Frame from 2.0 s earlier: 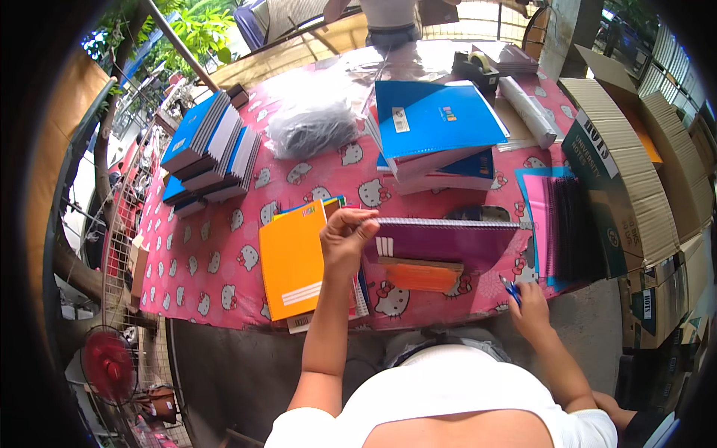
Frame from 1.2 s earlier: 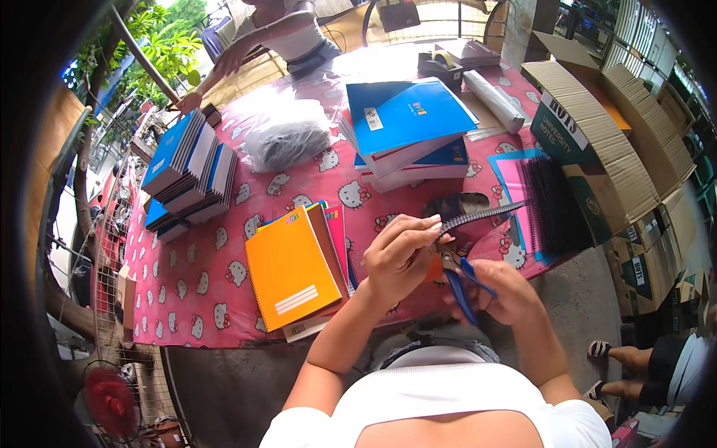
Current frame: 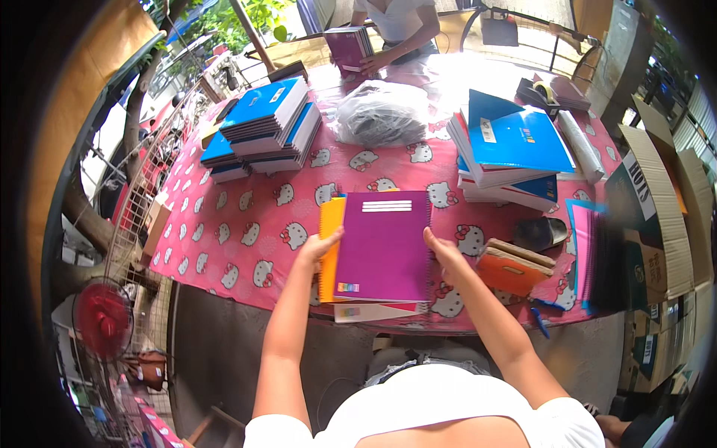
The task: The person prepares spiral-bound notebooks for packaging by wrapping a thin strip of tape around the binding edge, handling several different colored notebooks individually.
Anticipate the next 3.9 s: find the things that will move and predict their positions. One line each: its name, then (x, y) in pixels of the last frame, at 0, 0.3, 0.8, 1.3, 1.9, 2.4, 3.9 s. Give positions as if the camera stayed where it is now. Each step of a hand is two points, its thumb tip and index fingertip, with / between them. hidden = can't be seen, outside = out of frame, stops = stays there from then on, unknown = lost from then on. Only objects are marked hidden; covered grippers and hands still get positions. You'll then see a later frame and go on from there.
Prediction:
purple spiral notebook: (384, 245) (384, 243) (371, 309) (381, 326) (381, 322) (380, 324) (377, 329)
stack of multicolored spiral notebooks: (336, 260) (367, 266) (420, 245) (434, 280) (420, 287) (412, 294) (409, 296)
left hand: (343, 228)/(341, 235) (350, 217)/(358, 227) (342, 291)/(355, 257) (387, 282)/(401, 247) (379, 282)/(400, 222) (367, 292)/(390, 218) (373, 293)/(388, 232)
right hand: (424, 228)/(423, 244) (407, 233)/(424, 236) (413, 329)/(463, 310) (424, 337)/(492, 324) (407, 344)/(480, 328) (411, 344)/(495, 336) (412, 349)/(475, 324)

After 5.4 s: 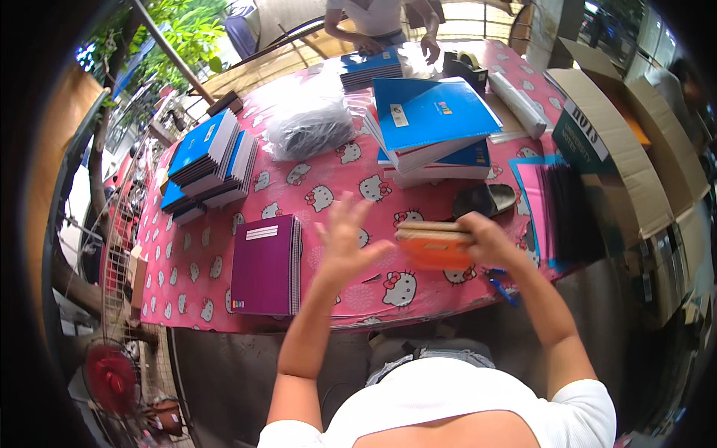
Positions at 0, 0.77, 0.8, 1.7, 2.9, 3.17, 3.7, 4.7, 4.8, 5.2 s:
orange wooden notebook holder: (435, 245) (396, 261) stops
light blue notebook: (432, 112) (424, 135) (418, 150) (381, 207) (379, 191) (394, 211) (398, 220) (387, 242) stops
left hand: (389, 248)/(369, 200) (404, 213)/(382, 172) (400, 203)/(379, 162) (349, 220)/(333, 205) (350, 227)/(339, 216) (344, 241)/(326, 223) (336, 248)/(321, 232) (342, 259)/(317, 243) (338, 254)/(320, 254) (351, 259)/(303, 243)
right hand: (462, 245)/(459, 225) (445, 174)/(430, 166) (445, 185)/(427, 178) (421, 213)/(426, 192) (433, 221)/(432, 204) (450, 235)/(446, 223) (440, 245)/(437, 235) (442, 241)/(449, 218) (431, 239)/(441, 220) (431, 254)/(437, 222)

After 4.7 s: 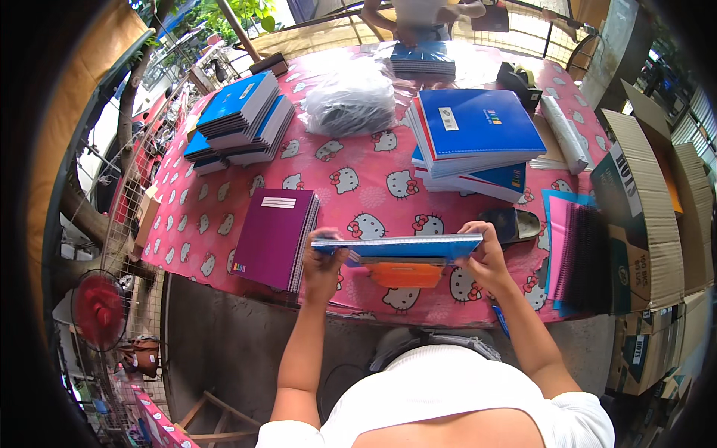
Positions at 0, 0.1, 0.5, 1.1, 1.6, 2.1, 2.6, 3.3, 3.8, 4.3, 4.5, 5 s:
light blue notebook: (398, 246) (395, 247) (394, 245) (397, 247) (394, 245) (386, 248) (394, 244) (393, 268) (393, 259) (389, 248) (385, 247) (386, 259)
black spiral coil: hidden hidden hidden hidden hidden hidden (574, 249) (482, 281) (483, 269) (475, 250) (478, 250) (487, 270)
left hand: (349, 251)/(328, 229) (346, 245)/(328, 241) (358, 253)/(313, 226) (338, 252)/(322, 240) (325, 250)/(324, 240) (452, 246)/(453, 212) (462, 236)/(458, 227) (451, 296)/(454, 286) (458, 272)/(456, 264) (454, 256)/(448, 245) (452, 254)/(448, 245) (444, 275)/(440, 263)
right hand: (453, 257)/(466, 235) (443, 251)/(458, 235) (439, 267)/(453, 237) (454, 257)/(476, 227) (462, 251)/(462, 244) (515, 232)/(521, 222) (582, 231)/(583, 221) (489, 285)/(476, 280) (492, 274)/(482, 265) (481, 254)/(478, 237) (481, 253)/(477, 230) (494, 245)/(486, 230)

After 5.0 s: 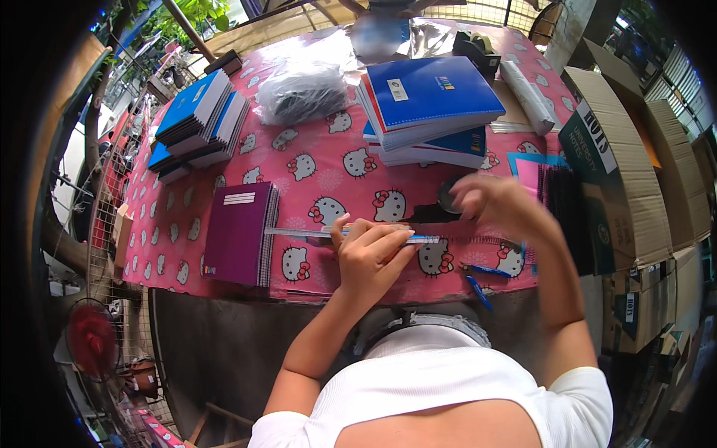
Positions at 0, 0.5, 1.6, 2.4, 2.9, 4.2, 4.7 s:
blue-handled pliers: (478, 280) (478, 280) (478, 280) (478, 280) (478, 280) (392, 283) (387, 288)
light blue notebook: (350, 236) (352, 234) (374, 234) (369, 232) (367, 227) (386, 225) (411, 224)
blue slide sandal: (459, 195) (509, 209) (444, 186) (374, 171) (340, 170) (413, 195) (413, 195)
black spiral coil: (459, 240) (457, 253) (411, 224) (410, 217) (405, 211) (416, 203) (436, 209)
left hand: (413, 247)/(407, 235) (415, 251)/(408, 238) (364, 225)/(345, 216) (330, 216)/(308, 200) (302, 217)/(288, 196) (347, 214)/(331, 208) (367, 239)/(353, 235)
right hand: (465, 212)/(456, 197) (457, 223)/(452, 186) (432, 218)/(411, 185) (385, 200)/(360, 175) (354, 200)/(328, 171) (389, 290)/(402, 263) (395, 250)/(371, 267)

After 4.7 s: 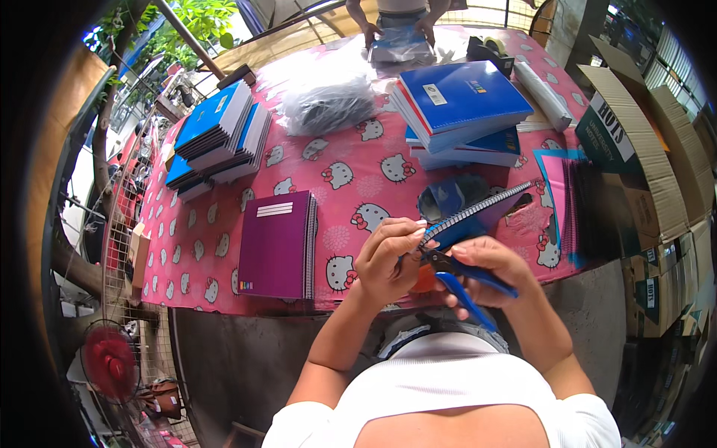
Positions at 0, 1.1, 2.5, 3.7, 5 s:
blue-handled pliers: (462, 280) (523, 251) stops
orange wooden notebook holder: (426, 279) (426, 279) (426, 279) (426, 279) (431, 250)
light blue notebook: (473, 218) (270, 250) stops
black spiral coil: (475, 208) (296, 245) stops
left hand: (429, 239)/(420, 235) (228, 283)/(223, 277) (250, 294)/(254, 290) (312, 265)/(287, 246) (424, 250)/(436, 222)
right hand: (463, 244)/(440, 263) (459, 161)/(458, 149) (414, 190)/(408, 179) (377, 184)/(365, 174) (444, 135)/(429, 124)

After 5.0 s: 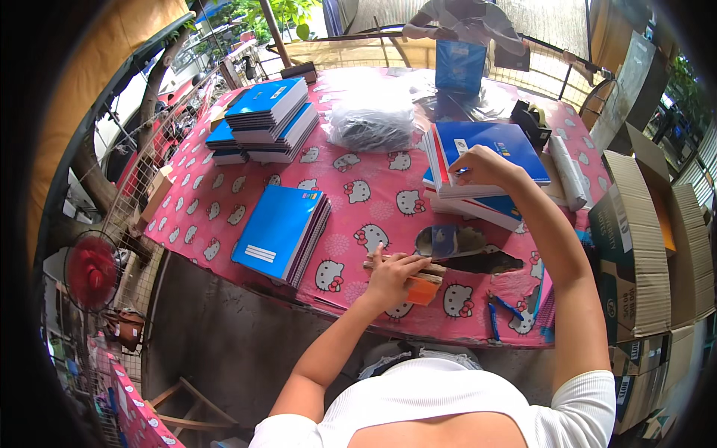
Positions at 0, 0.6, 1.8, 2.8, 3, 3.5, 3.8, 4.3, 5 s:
dark blue notebook: (493, 151) (493, 151) (489, 150) (424, 253) (405, 255) (398, 261) (398, 261) (396, 254) (389, 256)
black spiral coil: hidden hidden hidden hidden hidden hidden hidden (558, 278) (489, 270)
left hand: (410, 279)/(428, 259) (408, 280)/(428, 261) (410, 284)/(429, 260) (371, 233)/(363, 222) (354, 239)/(346, 221) (356, 258)/(344, 236) (374, 258)/(329, 227) (455, 260)/(452, 248) (452, 279)/(453, 267)
right hand: (462, 184)/(451, 170) (459, 177)/(448, 174) (466, 179)/(448, 176) (469, 280)/(470, 268) (466, 284)/(465, 273) (456, 294)/(456, 279) (439, 298)/(453, 276) (563, 255)/(568, 257) (488, 289)/(484, 267)

